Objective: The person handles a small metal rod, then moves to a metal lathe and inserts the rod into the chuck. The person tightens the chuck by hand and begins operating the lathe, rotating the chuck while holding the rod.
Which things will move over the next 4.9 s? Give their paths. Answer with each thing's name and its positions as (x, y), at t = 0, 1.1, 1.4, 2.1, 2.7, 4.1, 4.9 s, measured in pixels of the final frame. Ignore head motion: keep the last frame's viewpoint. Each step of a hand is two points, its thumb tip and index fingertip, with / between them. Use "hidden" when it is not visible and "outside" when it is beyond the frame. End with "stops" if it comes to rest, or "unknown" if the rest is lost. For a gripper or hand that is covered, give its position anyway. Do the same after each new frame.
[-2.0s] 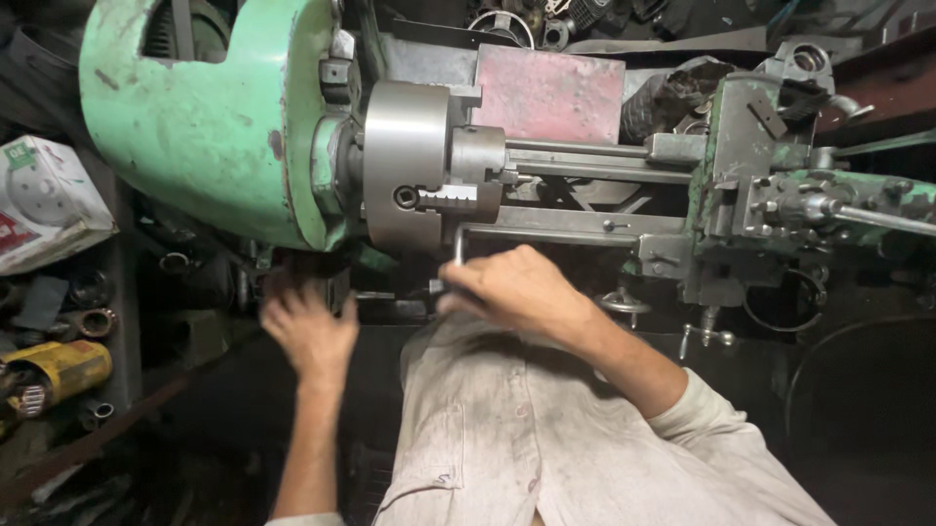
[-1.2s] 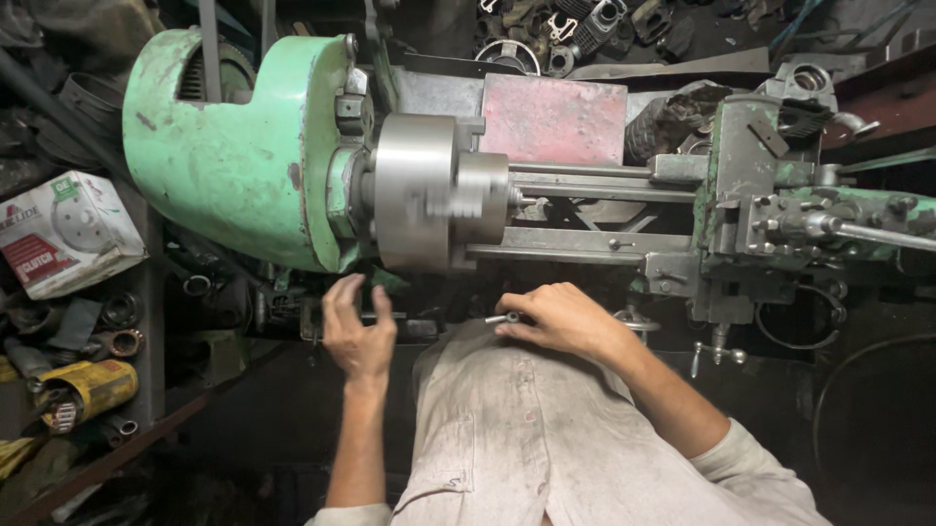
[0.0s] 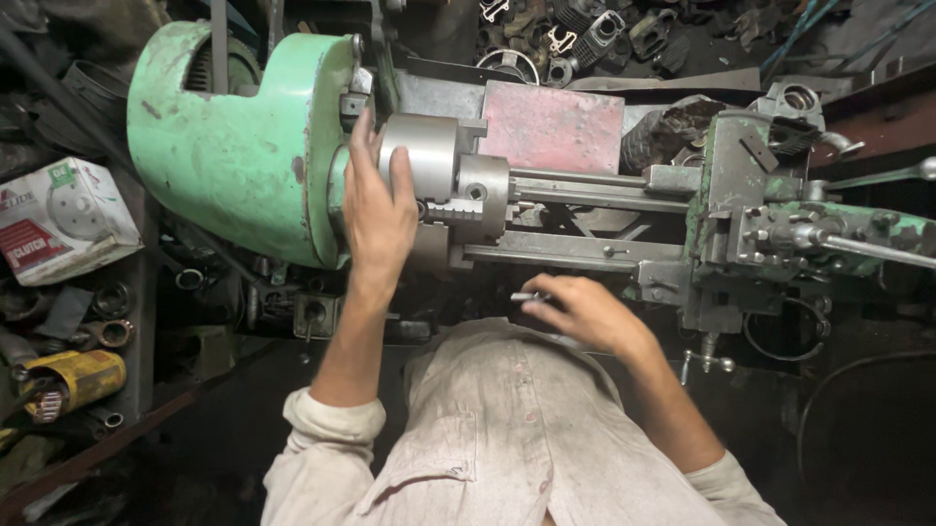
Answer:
small T-handle chuck key: (529, 297) (566, 191) (584, 156) (575, 194) (619, 197) (577, 182) (588, 190)
left hand: (404, 149)/(364, 107) (398, 259)/(392, 244) (373, 278)/(372, 266) (350, 310)/(279, 289) (359, 245)/(353, 234) (353, 295)/(289, 275) (382, 272)/(371, 264)
right hand: (526, 311)/(526, 292) (564, 202)/(567, 185) (572, 169)/(578, 150) (573, 203)/(577, 185) (616, 210)/(623, 194) (571, 196)/(578, 180) (587, 202)/(593, 191)

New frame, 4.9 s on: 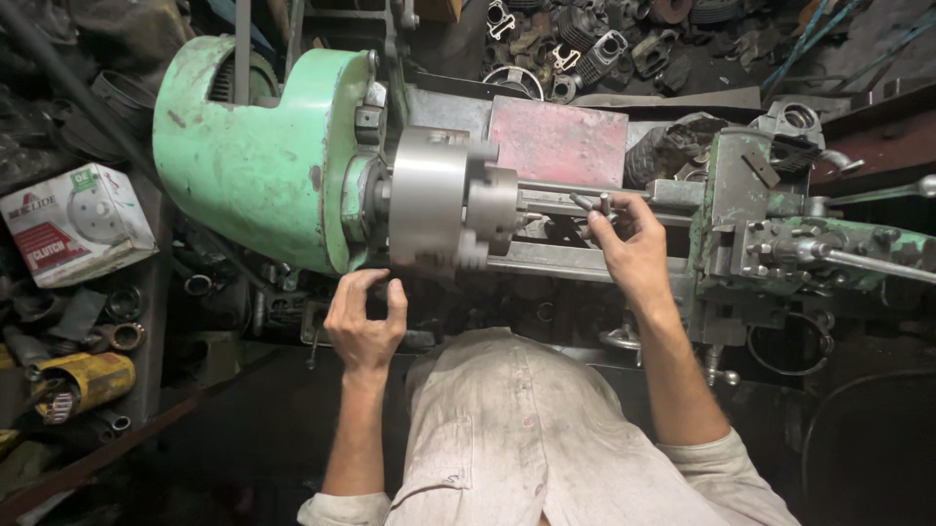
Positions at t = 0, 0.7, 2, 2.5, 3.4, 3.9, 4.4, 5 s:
small T-handle chuck key: (594, 205) (580, 207) (572, 196) (580, 204) (565, 230) (566, 216) (553, 208) (574, 206)
left hand: (391, 281)/(381, 273) (419, 269)/(372, 225) (353, 308)/(301, 300) (362, 297)/(336, 290) (407, 205)/(385, 171) (423, 294)/(402, 261) (354, 316)/(297, 291) (355, 319)/(301, 289)
right hand: (593, 216)/(598, 205) (579, 218)/(582, 210) (567, 215)/(570, 191) (577, 221)/(581, 203) (562, 242)/(564, 227) (561, 227)/(566, 208) (555, 218)/(558, 196) (571, 221)/(575, 201)

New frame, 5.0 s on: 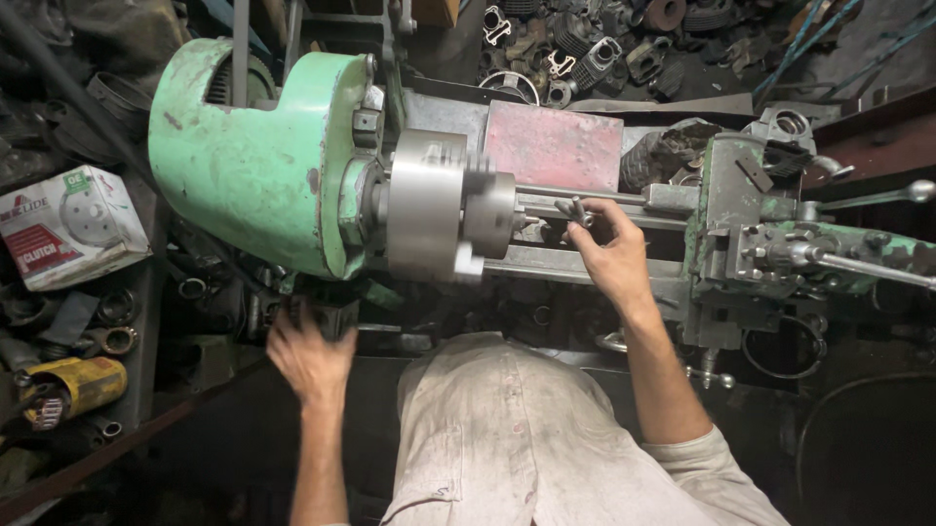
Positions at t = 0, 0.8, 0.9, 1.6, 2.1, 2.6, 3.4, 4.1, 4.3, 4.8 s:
small T-handle chuck key: (575, 212) (586, 219) (582, 220) (490, 196) (474, 232) (491, 286) (486, 359) (482, 340) stops
left hand: (354, 324)/(300, 295) (381, 270)/(377, 264) (382, 271)/(379, 263) (429, 205)/(425, 181) (455, 240)/(458, 225) (438, 291)/(457, 280) (486, 370)/(484, 345) (408, 308)/(403, 299) (391, 307)/(390, 292) (470, 360)/(471, 345)
right hand: (571, 227)/(576, 207) (585, 233)/(591, 212) (580, 234)/(588, 216) (501, 208)/(494, 190) (477, 252)/(474, 216) (668, 201)/(738, 146) (486, 365)/(489, 355) (524, 375)/(522, 350) (525, 385)/(522, 362) (496, 380)/(492, 324)

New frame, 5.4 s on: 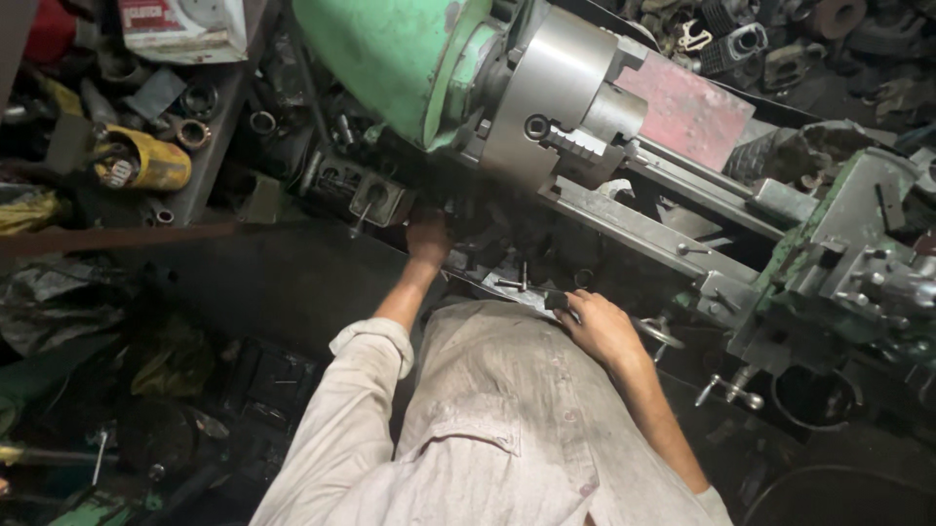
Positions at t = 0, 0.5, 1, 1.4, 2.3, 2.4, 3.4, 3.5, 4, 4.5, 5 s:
dark scrap of emery cloth: (557, 300) (557, 291) (514, 233) hidden hidden hidden hidden hidden hidden hidden hidden
left hand: (455, 216)/(448, 199) (462, 225)/(460, 213) (427, 233)/(421, 225) (449, 225)/(433, 205) (497, 200)/(498, 188) (501, 199)/(504, 186) (439, 225)/(427, 200) (454, 223)/(437, 200) (526, 223)/(536, 199) (524, 236)/(524, 220) (507, 271)/(509, 250)
right hand: (559, 314)/(564, 304) (553, 303)/(564, 301) (497, 242)/(508, 222) (515, 266)/(514, 258) (558, 291)/(558, 285) (553, 286)/(554, 280) (523, 278)/(527, 261) (524, 286)/(527, 271) (554, 301)/(558, 286) (600, 304)/(602, 292) (579, 295)/(595, 296)

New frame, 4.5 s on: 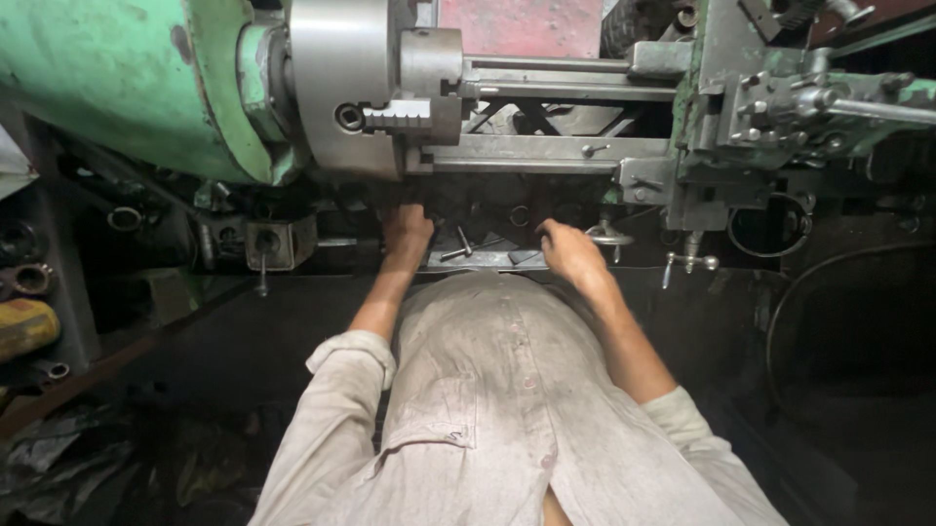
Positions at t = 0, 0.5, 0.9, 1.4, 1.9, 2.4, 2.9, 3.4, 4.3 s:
folded strip of emery cloth: hidden hidden hidden hidden hidden (485, 244) (501, 236) (485, 235) (529, 131)
left hand: (434, 206)/(427, 190) (433, 249)/(425, 228) (459, 252)/(458, 236) (483, 258)/(485, 244) (454, 259)/(453, 243) (471, 246)/(462, 205) (485, 250)/(484, 235) (494, 248)/(484, 234) (315, 202)/(232, 204)
right hand: (535, 237)/(534, 223) (516, 235)/(532, 228) (526, 230)/(538, 228) (558, 174)/(562, 149) (550, 216)/(540, 207) (506, 271)/(509, 267) (514, 240)/(524, 231) (494, 239)/(486, 225) (534, 118)/(532, 100)

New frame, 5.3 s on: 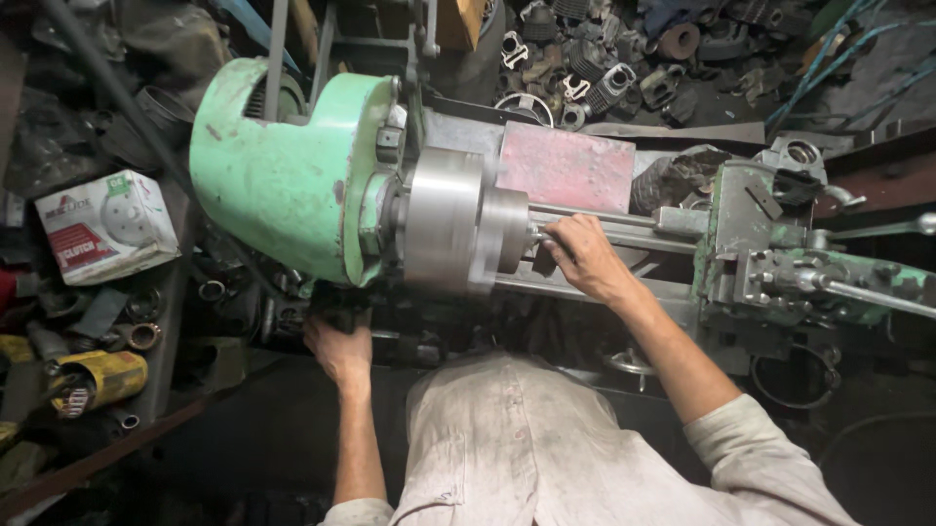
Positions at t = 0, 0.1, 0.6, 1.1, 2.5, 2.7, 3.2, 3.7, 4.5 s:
left hand: (370, 301)/(309, 299) (370, 300)/(309, 297) (364, 301)/(302, 303) (350, 305)/(299, 310) (355, 299)/(304, 300) (355, 295)/(301, 299) (346, 293)/(294, 301) (334, 297)/(288, 310) (321, 302)/(302, 307)

